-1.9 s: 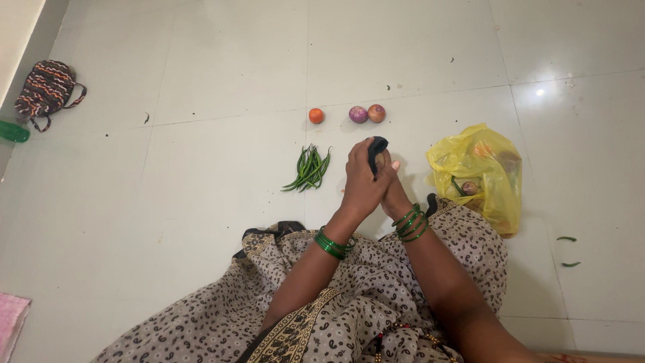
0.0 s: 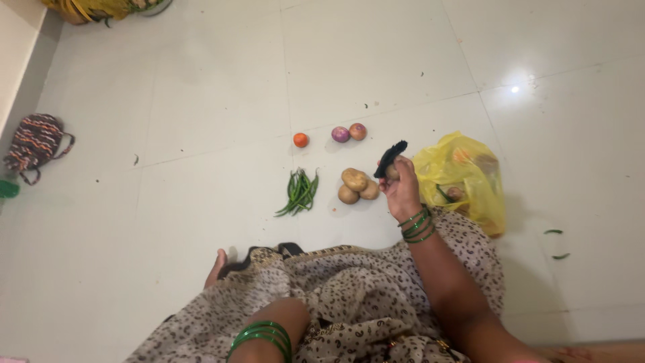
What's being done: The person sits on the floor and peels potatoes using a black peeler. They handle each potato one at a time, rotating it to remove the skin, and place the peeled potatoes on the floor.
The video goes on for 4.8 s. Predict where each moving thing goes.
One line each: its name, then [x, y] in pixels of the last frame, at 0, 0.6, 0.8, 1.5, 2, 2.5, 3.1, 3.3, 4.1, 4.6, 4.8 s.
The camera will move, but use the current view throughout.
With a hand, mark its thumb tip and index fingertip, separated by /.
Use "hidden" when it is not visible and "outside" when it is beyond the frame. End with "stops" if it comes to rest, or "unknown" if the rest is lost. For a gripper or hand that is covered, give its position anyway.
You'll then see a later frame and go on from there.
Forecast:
black cloth: [390, 157] [362, 173] [368, 172] [371, 175] [375, 175] [373, 172] [376, 171] [375, 165] [336, 180] [347, 162] [327, 150]
brown potato: [393, 171] [384, 176] [386, 175] [389, 177] [394, 177] [392, 174] [393, 174] [394, 167] [358, 183] [366, 176] [376, 169]
left hand: outside [349, 266]/[336, 195] [341, 238]/[334, 187] [225, 255]/[215, 246] [133, 282]/[126, 292] [170, 326]/[158, 334] [183, 295]/[167, 295] [186, 266]/[168, 261] [340, 186]/[332, 185] [335, 161]/[326, 156] [326, 153]/[318, 148]
right hand: [399, 161]/[395, 159] [386, 170]/[384, 168] [391, 169]/[387, 166] [391, 171]/[389, 167] [396, 170]/[394, 170] [394, 166]/[393, 166] [395, 167]/[395, 166] [397, 160]/[395, 156] [355, 187]/[352, 172] [360, 183]/[367, 163] [369, 172]/[378, 157]

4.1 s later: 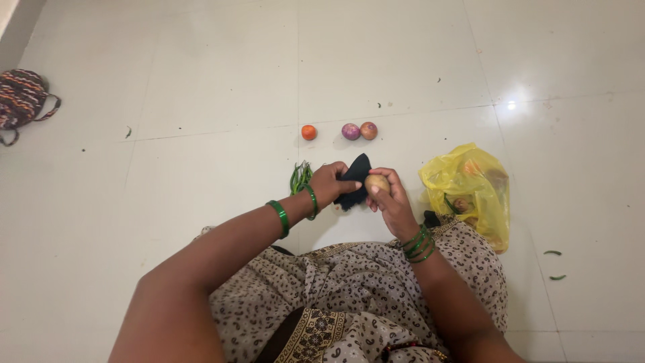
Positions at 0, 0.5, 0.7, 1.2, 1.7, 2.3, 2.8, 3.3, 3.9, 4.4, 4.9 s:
black cloth: [355, 179] [363, 163] [343, 148] [382, 165] [363, 162] [382, 168] [372, 156] [373, 157] [375, 156] [387, 161] [357, 161]
brown potato: [377, 185] [384, 179] [394, 173] [394, 169] [369, 180] [389, 172] [376, 182] [374, 187] [374, 181] [395, 167] [359, 186]
left hand: [358, 187]/[349, 185] [350, 160]/[342, 154] [342, 151]/[334, 145] [385, 175]/[384, 163] [364, 166]/[365, 160] [384, 175]/[381, 158] [367, 160]/[371, 155] [363, 158]/[370, 155] [363, 159]/[371, 158] [380, 172]/[382, 160] [349, 161]/[353, 153]
right hand: [375, 189]/[372, 174] [377, 185]/[385, 165] [388, 175]/[397, 161] [389, 171]/[396, 155] [366, 189]/[369, 165] [384, 178]/[392, 160] [369, 196]/[376, 168] [367, 202]/[373, 173] [368, 198]/[374, 168] [385, 175]/[398, 155] [349, 201]/[360, 174]

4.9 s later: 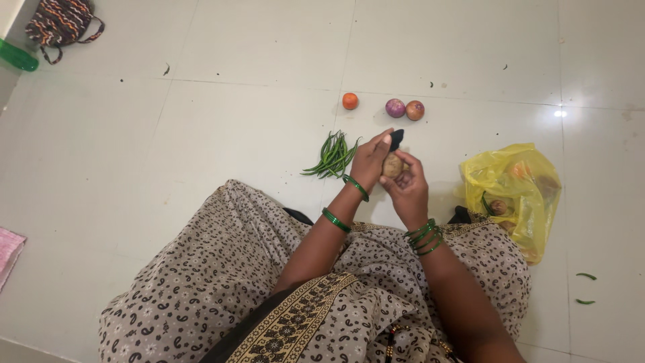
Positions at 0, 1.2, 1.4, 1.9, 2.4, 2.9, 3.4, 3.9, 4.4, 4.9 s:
black cloth: [396, 139] [410, 137] [420, 142] [408, 139] [414, 142] [401, 136] [416, 137] [412, 138] [402, 138] [408, 138]
brown potato: [394, 165] [405, 163] [420, 159] [406, 162] [407, 160] [398, 157] [420, 160] [411, 159] [396, 161] [404, 154]
left hand: [388, 138]/[393, 131] [402, 143]/[404, 131] [414, 153]/[416, 138] [402, 148]/[404, 135] [404, 144]/[411, 135] [389, 136]/[400, 133] [417, 154]/[419, 139] [408, 148]/[410, 134] [391, 140]/[396, 138] [414, 156]/[403, 137]
right hand: [381, 178]/[397, 153] [396, 175]/[408, 152] [409, 166]/[421, 150] [394, 171]/[408, 148] [410, 164]/[405, 152] [392, 172]/[403, 145] [411, 164]/[422, 146] [400, 167]/[412, 146] [385, 178]/[397, 149] [401, 165]/[410, 144]

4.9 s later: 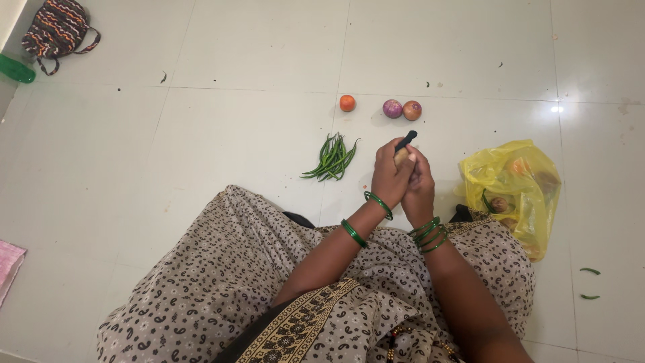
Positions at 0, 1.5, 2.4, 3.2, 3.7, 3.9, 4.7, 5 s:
black cloth: [406, 140] [385, 142] [388, 149] [389, 154] [387, 159] [389, 158] [398, 151] [398, 152]
brown potato: [403, 156] [431, 163] [418, 183] [420, 183] [400, 189] [391, 200] [412, 161] [411, 159]
left hand: [413, 158]/[401, 139] [369, 135]/[375, 134] [380, 135]/[382, 134] [370, 144]/[373, 146] [378, 140]/[389, 155] [383, 143]/[388, 152] [396, 154]/[402, 149] [395, 155]/[398, 152]
right hand: [400, 167]/[408, 146] [439, 161]/[437, 148] [426, 176]/[405, 148] [424, 176]/[407, 158] [389, 191]/[384, 179] [383, 205]/[378, 199] [397, 170]/[421, 149] [398, 171]/[418, 147]

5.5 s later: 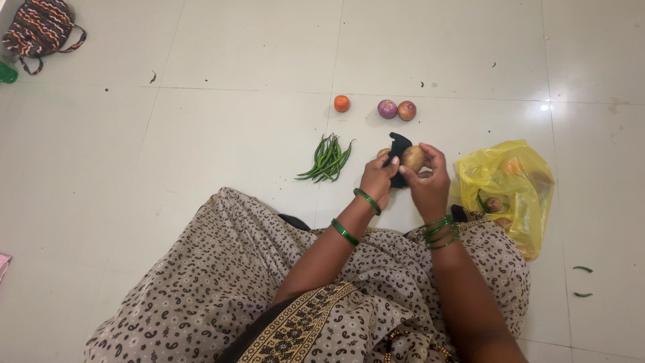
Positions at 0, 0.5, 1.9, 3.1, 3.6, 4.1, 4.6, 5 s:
black cloth: [398, 155] [399, 153] [389, 139] [402, 149] [395, 143] [399, 142] [414, 152] [402, 150]
brown potato: [413, 158] [414, 157] [397, 163] [417, 155] [406, 160] [409, 159] [426, 152] [415, 155]
left hand: [397, 157]/[403, 154] [399, 158]/[405, 154] [389, 150]/[395, 148] [404, 160]/[408, 151] [395, 154]/[401, 148] [399, 157]/[401, 147] [415, 166]/[418, 152] [403, 158]/[408, 153]
right hand: [399, 169]/[421, 145] [402, 167]/[421, 145] [384, 176]/[401, 148] [406, 164]/[424, 143] [395, 172]/[411, 145] [397, 169]/[414, 144] [423, 156]/[431, 142] [408, 164]/[421, 142]

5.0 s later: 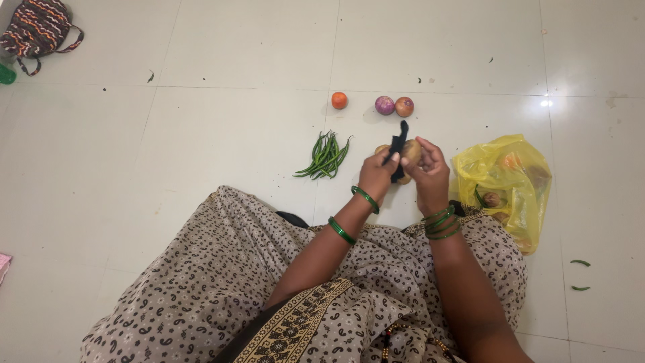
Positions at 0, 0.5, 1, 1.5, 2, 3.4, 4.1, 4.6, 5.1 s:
black cloth: [398, 147] [375, 140] [399, 108] [358, 187] [350, 193] [356, 192] [344, 174] [356, 172] [361, 164]
brown potato: [411, 152] [379, 155] [385, 129] [347, 195] [342, 199] [349, 199] [342, 184] [357, 187] [372, 172]
left hand: [399, 155]/[404, 150] [380, 142]/[380, 139] [391, 112]/[389, 100] [364, 186]/[358, 176] [355, 192]/[354, 183] [363, 193]/[358, 184] [354, 175]/[347, 169] [366, 184]/[359, 177] [359, 164]/[366, 168]
right hand: [404, 161]/[416, 139] [397, 165]/[405, 143] [329, 259]/[330, 244] [302, 266]/[299, 242] [313, 279]/[309, 261] [315, 283]/[307, 275] [366, 200]/[365, 192] [351, 205]/[366, 182] [362, 186]/[384, 160]

